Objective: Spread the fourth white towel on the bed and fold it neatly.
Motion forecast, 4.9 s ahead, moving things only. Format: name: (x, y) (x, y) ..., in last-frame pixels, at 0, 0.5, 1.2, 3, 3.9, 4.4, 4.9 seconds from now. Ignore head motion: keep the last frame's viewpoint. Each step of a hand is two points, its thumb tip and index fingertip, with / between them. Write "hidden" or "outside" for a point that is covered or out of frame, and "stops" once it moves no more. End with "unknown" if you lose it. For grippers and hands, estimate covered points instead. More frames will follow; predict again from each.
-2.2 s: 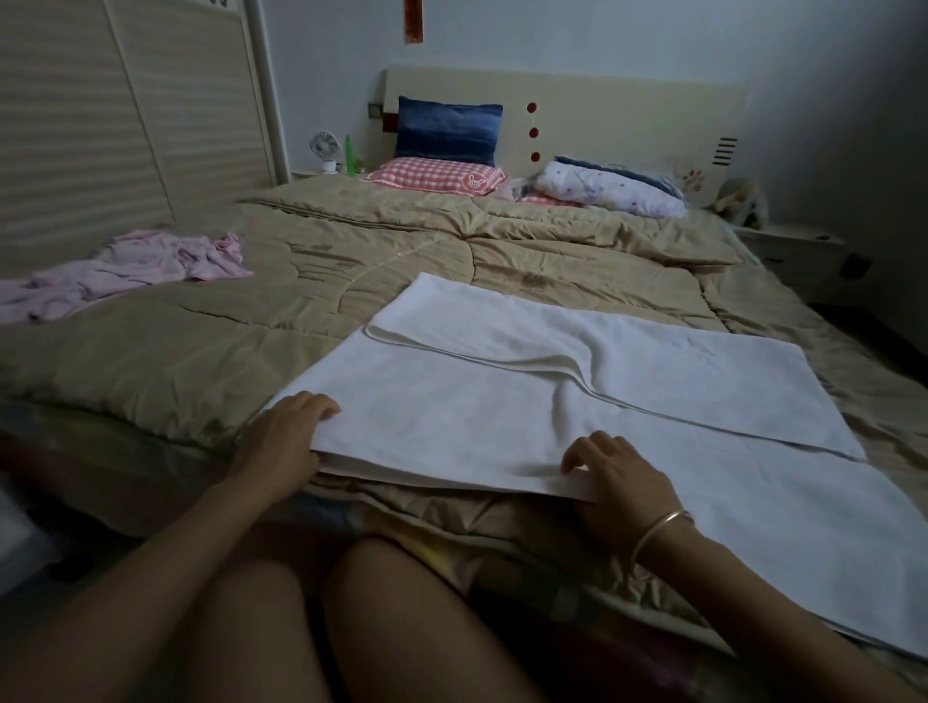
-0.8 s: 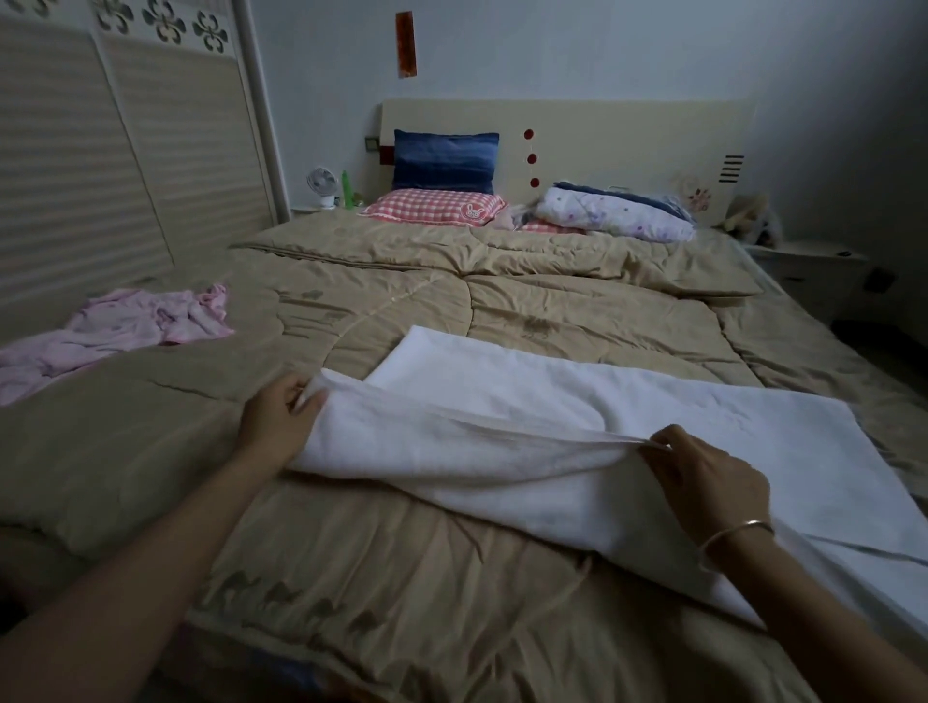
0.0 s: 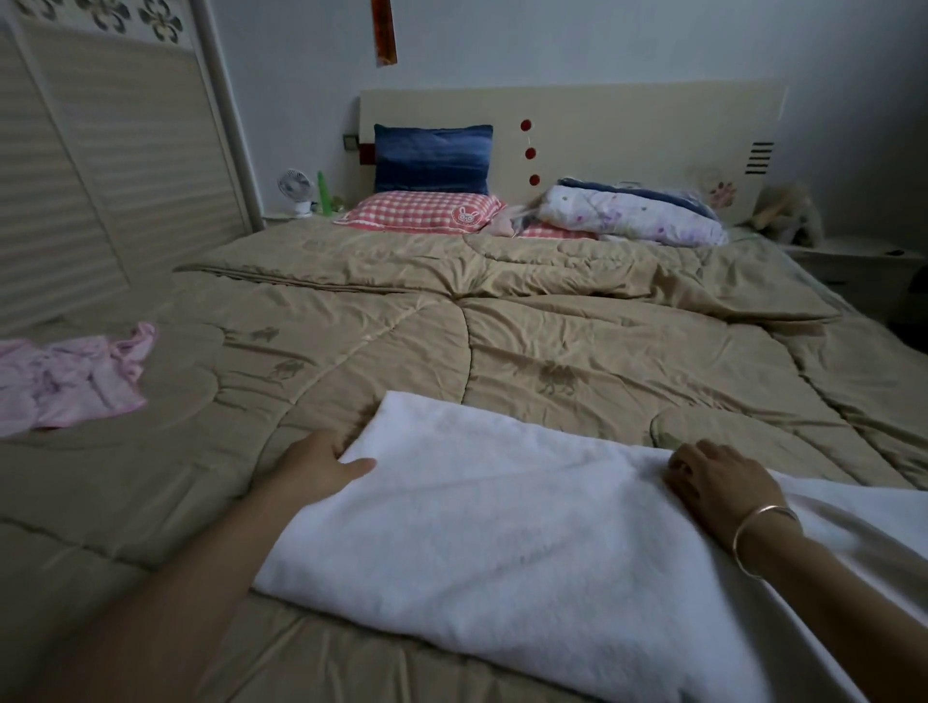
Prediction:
white towel: (580, 544) (563, 549) (455, 600) (496, 679) (378, 589) (375, 603) (350, 616)
left hand: (377, 459)/(337, 468) (293, 379)/(272, 352) (367, 634)/(367, 543) (521, 540)/(550, 532) (440, 542)/(390, 544) (432, 543)/(382, 525) (275, 555)/(267, 518)
right hand: (669, 469)/(675, 468) (467, 573)/(453, 484) outside/(450, 566) (695, 498)/(675, 516) (532, 564)/(495, 555) (507, 659)/(500, 539) (351, 611)/(360, 528)

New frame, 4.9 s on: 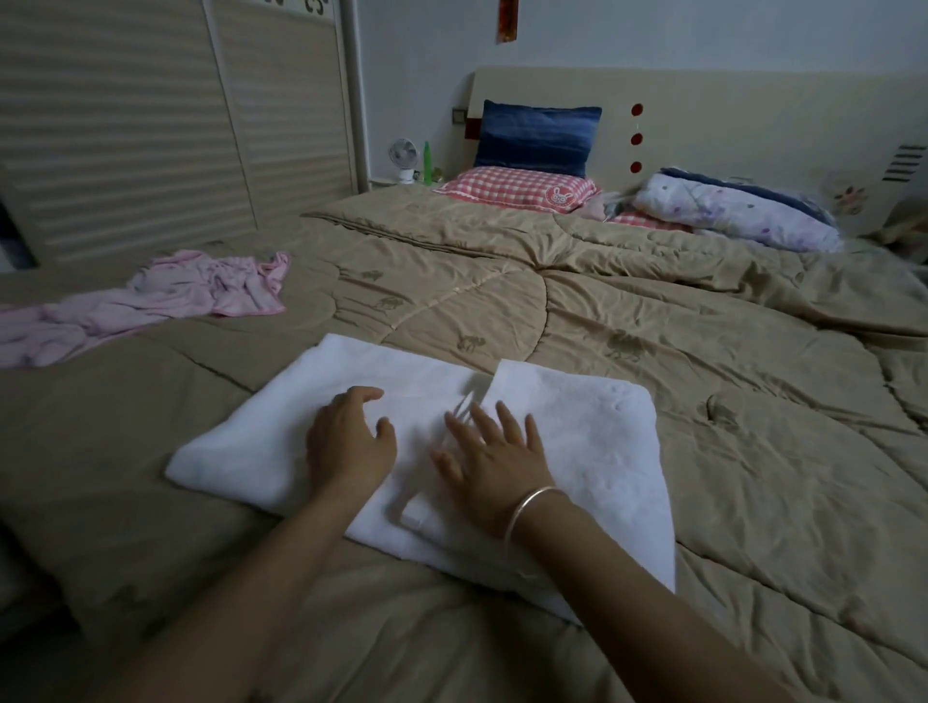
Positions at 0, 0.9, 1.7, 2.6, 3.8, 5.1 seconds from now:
white towel: (435, 457) (447, 452) (579, 472) (559, 477) (563, 490) (392, 518)
left hand: (383, 412)/(380, 387) (278, 396)/(260, 410) (713, 477)/(713, 494) (672, 492)/(568, 395) (492, 487)/(456, 495) (389, 523)/(349, 458)
right hand: (438, 448)/(448, 404) (402, 492)/(413, 438) (659, 419)/(660, 437) (625, 391)/(638, 401) (612, 437)/(638, 475) (398, 486)/(413, 437)

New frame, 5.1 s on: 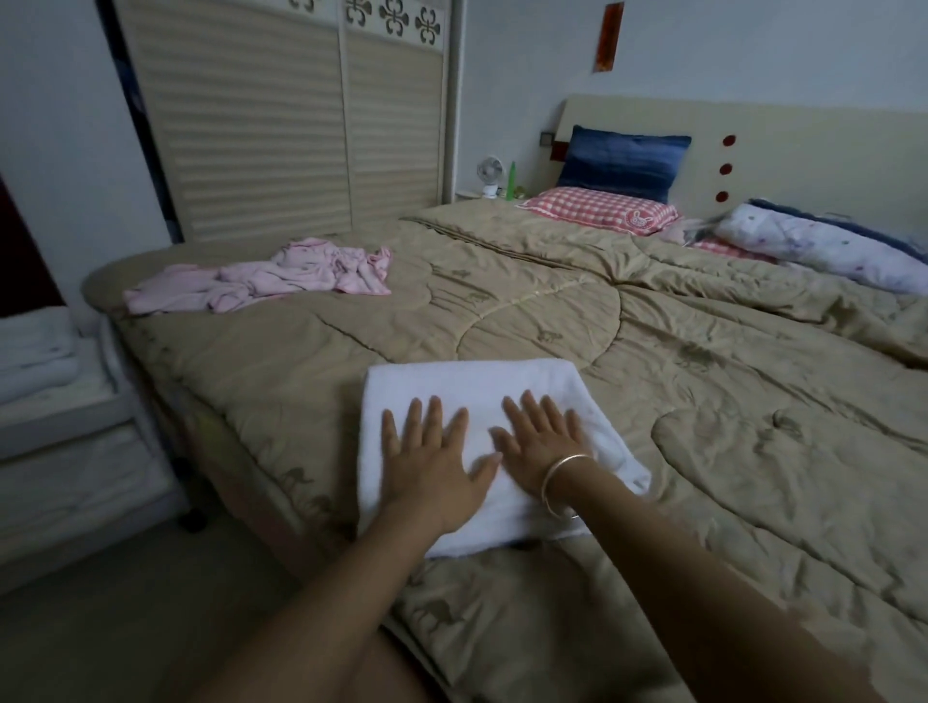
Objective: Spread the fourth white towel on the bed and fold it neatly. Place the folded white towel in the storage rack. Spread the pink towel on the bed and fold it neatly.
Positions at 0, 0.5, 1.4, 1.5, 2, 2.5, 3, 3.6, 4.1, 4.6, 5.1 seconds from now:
white towel: (490, 449) (485, 446) (56, 377) outside outside outside stops
pink patterned towel: (276, 277) (276, 277) (276, 277) (276, 277) (276, 277) (276, 277) (276, 277) (276, 277) (280, 282) (287, 287) (303, 306)
left hand: (492, 448)/(461, 399) (390, 416)/(355, 447) outside outside outside outside outside (181, 299)/(203, 293) (238, 307)/(247, 314) (301, 331)/(318, 297) (293, 321)/(305, 323)
right hand: (496, 427)/(506, 395) (569, 425)/(603, 447) (133, 345)/(147, 350) (88, 345)/(98, 345) outside/(2, 272) outside/(14, 249) outside (279, 302)/(302, 284) (330, 275)/(348, 284) (330, 325)/(332, 338) (401, 385)/(419, 353)

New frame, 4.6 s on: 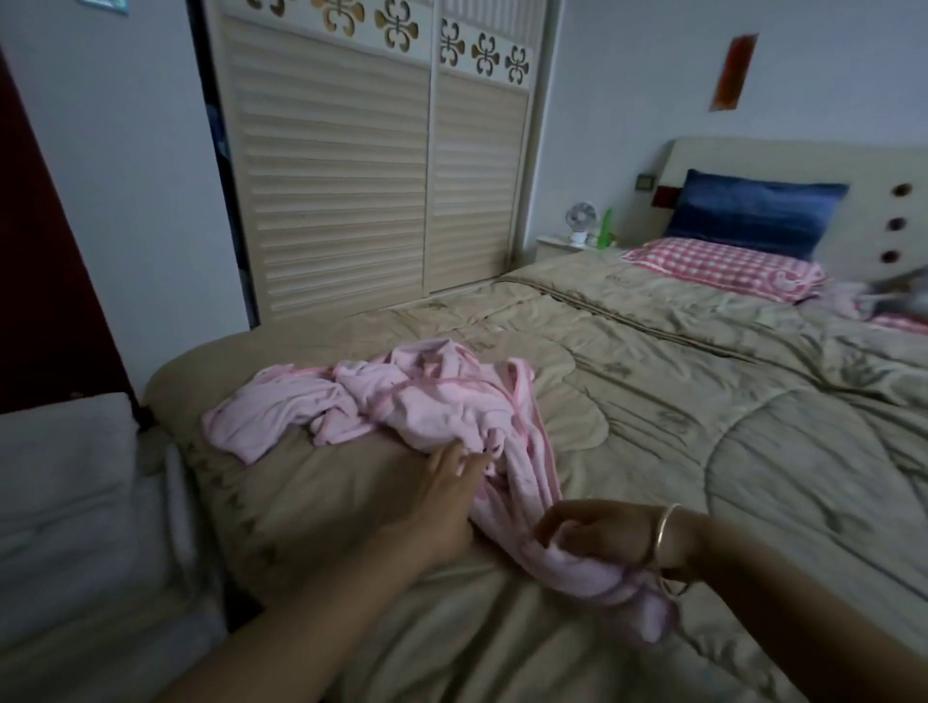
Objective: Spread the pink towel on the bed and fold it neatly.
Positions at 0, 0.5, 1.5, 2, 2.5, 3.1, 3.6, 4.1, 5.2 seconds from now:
pink patterned towel: (435, 420) (479, 472) (716, 625) outside outside outside hidden outside hidden
left hand: (468, 505)/(486, 443) (510, 549)/(503, 525) outside unknown
right hand: (556, 541)/(533, 537) outside/(714, 600) unknown

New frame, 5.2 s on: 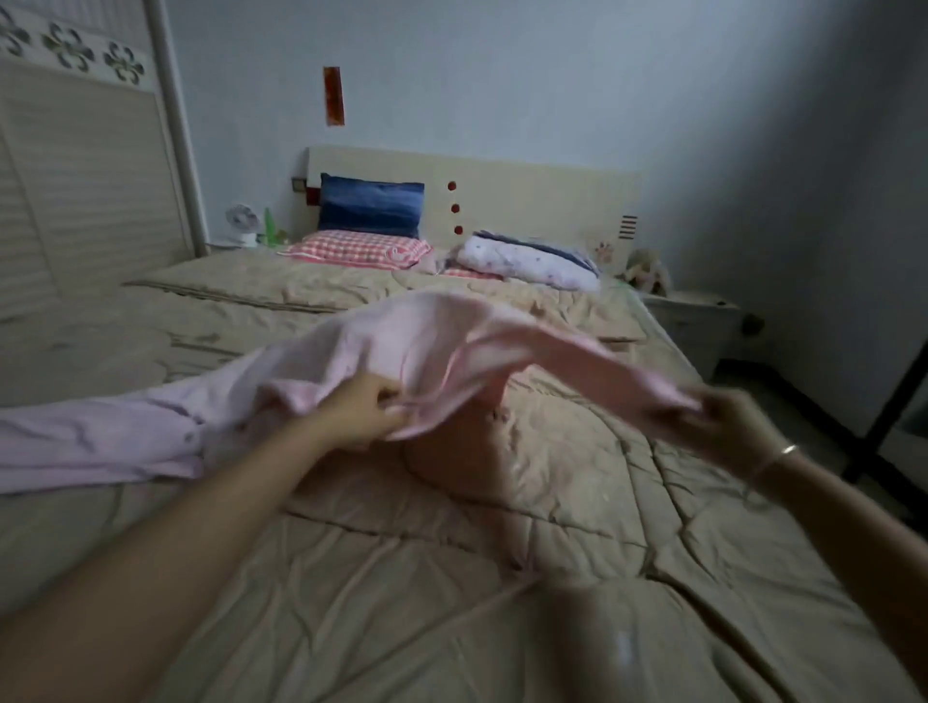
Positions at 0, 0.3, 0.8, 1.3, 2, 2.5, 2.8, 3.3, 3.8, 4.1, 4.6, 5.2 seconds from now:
pink patterned towel: (370, 370) (370, 489) (333, 590) (372, 581) (422, 576) (433, 595) (456, 618) (386, 554) (407, 480) (431, 474) (469, 460) (467, 474)
left hand: (416, 406)/(399, 412) (333, 618)/(314, 599) outside (402, 595)/(388, 611) (547, 601)/(544, 554) outside outside (453, 518)/(463, 513) (395, 410)/(394, 401) (411, 417)/(416, 400) (482, 363)/(457, 337) (459, 395)/(468, 370)
right hand: (653, 418)/(665, 431) (640, 695)/(634, 684) outside (611, 551)/(618, 570) (673, 526)/(674, 541) (675, 561)/(683, 584) (710, 608)/(721, 612) (555, 496)/(559, 493) (541, 403)/(548, 415) (549, 402)/(555, 405) (627, 368)/(628, 374) (575, 422)/(615, 397)

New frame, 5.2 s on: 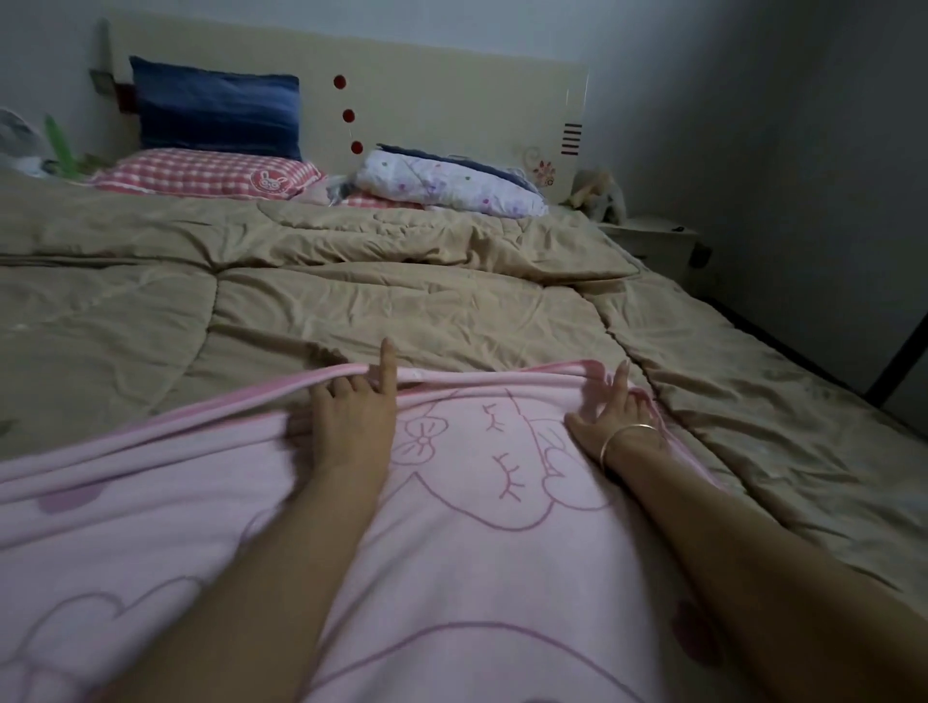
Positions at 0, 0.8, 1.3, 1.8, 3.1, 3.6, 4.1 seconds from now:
pink patterned towel: (392, 551) outside hidden hidden outside outside outside
left hand: (359, 395)/(374, 342) outside unknown

